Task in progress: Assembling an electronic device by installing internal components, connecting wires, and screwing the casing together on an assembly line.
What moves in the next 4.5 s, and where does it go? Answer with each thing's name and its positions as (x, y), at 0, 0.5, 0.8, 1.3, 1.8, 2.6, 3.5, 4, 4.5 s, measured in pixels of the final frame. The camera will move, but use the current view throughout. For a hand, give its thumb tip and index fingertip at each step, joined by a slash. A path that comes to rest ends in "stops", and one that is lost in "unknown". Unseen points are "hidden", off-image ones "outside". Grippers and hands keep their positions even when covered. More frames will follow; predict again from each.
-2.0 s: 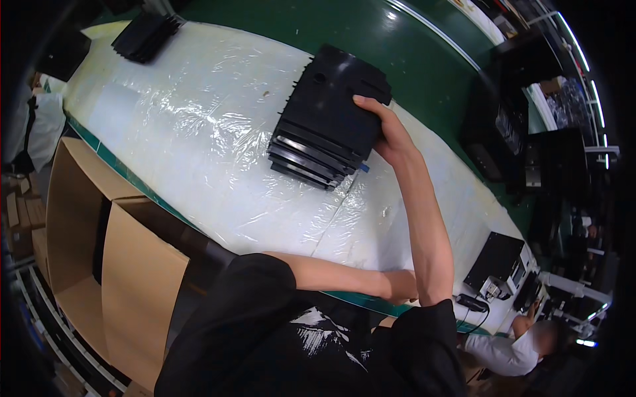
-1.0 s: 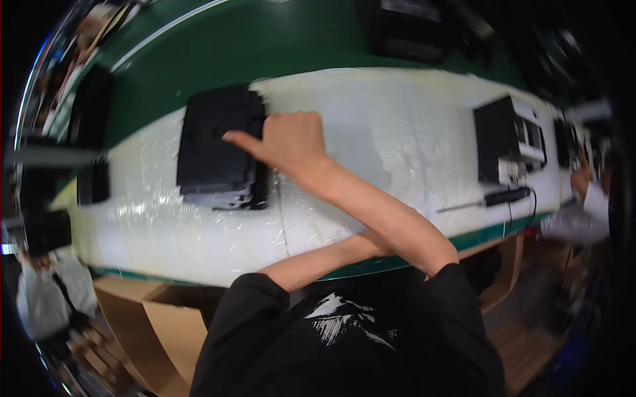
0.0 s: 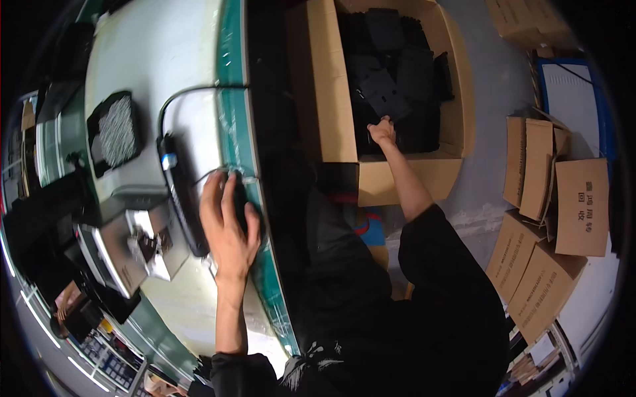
stack of black plastic panels: (415, 74) (415, 74) (417, 75) (418, 74) (388, 106) (382, 98) outside (218, 384) (216, 385)
left hand: (242, 208)/(235, 179) (232, 221)/(216, 195) (231, 230)/(208, 206) (233, 228)/(215, 203) (235, 219)/(220, 195) (256, 194)/(245, 166) (240, 338)/(238, 336) stops
right hand: (370, 124)/(386, 118) (412, 86)/(435, 89) (410, 84)/(439, 84) (418, 85)/(435, 81) (394, 115)/(408, 100) (397, 99)/(392, 96) (194, 391)/(179, 395) (206, 372)/(209, 387) (204, 372)/(202, 385)

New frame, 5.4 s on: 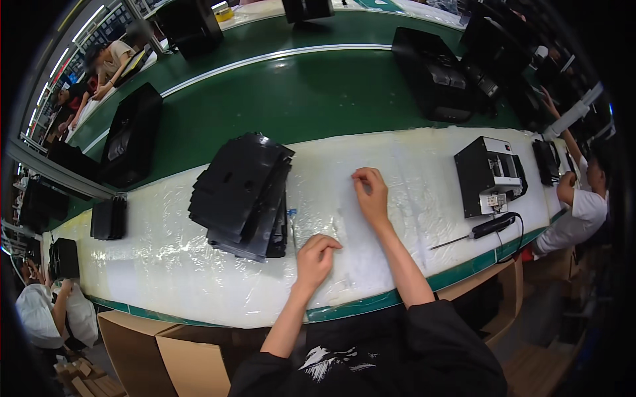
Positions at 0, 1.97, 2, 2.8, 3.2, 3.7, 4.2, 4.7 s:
left hand: (328, 247)/(336, 246) (353, 203)/(353, 195) (353, 203)/(353, 195) (348, 198)/(349, 193) (339, 197)/(342, 188) (342, 196)/(346, 190) (347, 196)/(352, 190) (349, 196)/(354, 189)
right hand: (359, 178)/(357, 175) (357, 191)/(355, 189) (357, 191)/(355, 189) (357, 192)/(356, 186) (353, 197)/(352, 191) (344, 159)/(346, 154) (312, 123)/(310, 115) (317, 120)/(317, 116)

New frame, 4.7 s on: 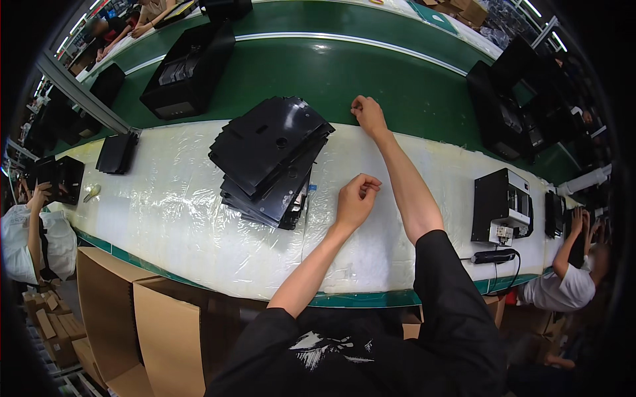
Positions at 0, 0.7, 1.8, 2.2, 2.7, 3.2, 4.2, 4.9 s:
right hand: (354, 109)/(355, 106) (380, 193)/(389, 186) (378, 195)/(385, 187) (376, 196)/(385, 188) stops

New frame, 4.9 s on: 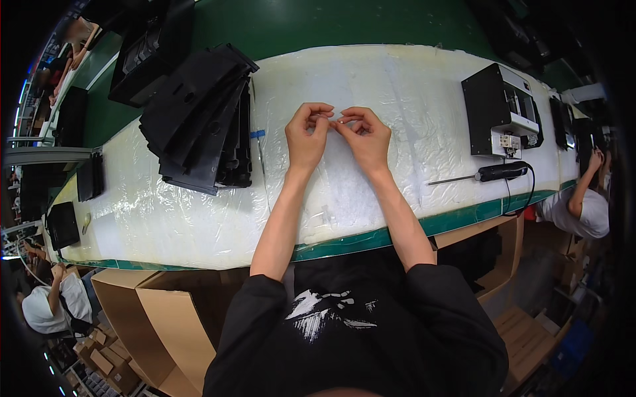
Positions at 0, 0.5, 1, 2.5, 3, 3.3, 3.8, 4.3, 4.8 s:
left hand: (322, 115)/(328, 109) (324, 116)/(329, 109) (337, 117)/(332, 103) (331, 118)/(337, 102) (339, 124)/(340, 103) (339, 123)/(340, 103) (342, 121)/(341, 100) (350, 120)/(350, 101) (349, 121)/(351, 104)
right hand: (338, 125)/(344, 113) (340, 123)/(344, 112) (345, 119)/(345, 106) (341, 125)/(345, 118) (342, 126)/(347, 119) (344, 127)/(347, 119) (345, 123)/(349, 118) (356, 122)/(358, 120) (356, 123)/(361, 122)

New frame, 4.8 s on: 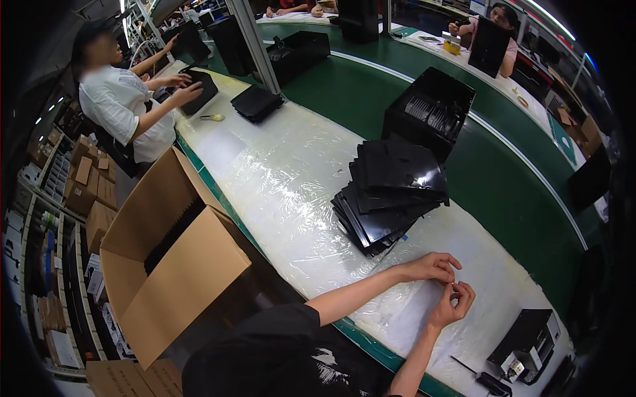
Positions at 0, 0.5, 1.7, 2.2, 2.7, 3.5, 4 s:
left hand: (450, 279)/(458, 270) (450, 286)/(459, 275) (446, 283)/(456, 271) (446, 285)/(456, 273) (446, 280)/(454, 270) (275, 185)/(279, 201) (346, 128)/(364, 126)
right hand: (450, 284)/(454, 285) (449, 283)/(452, 288) (444, 281)/(450, 283) (444, 281)/(450, 285) (444, 280)/(450, 282) (420, 254)/(415, 250) (424, 214)/(415, 211)

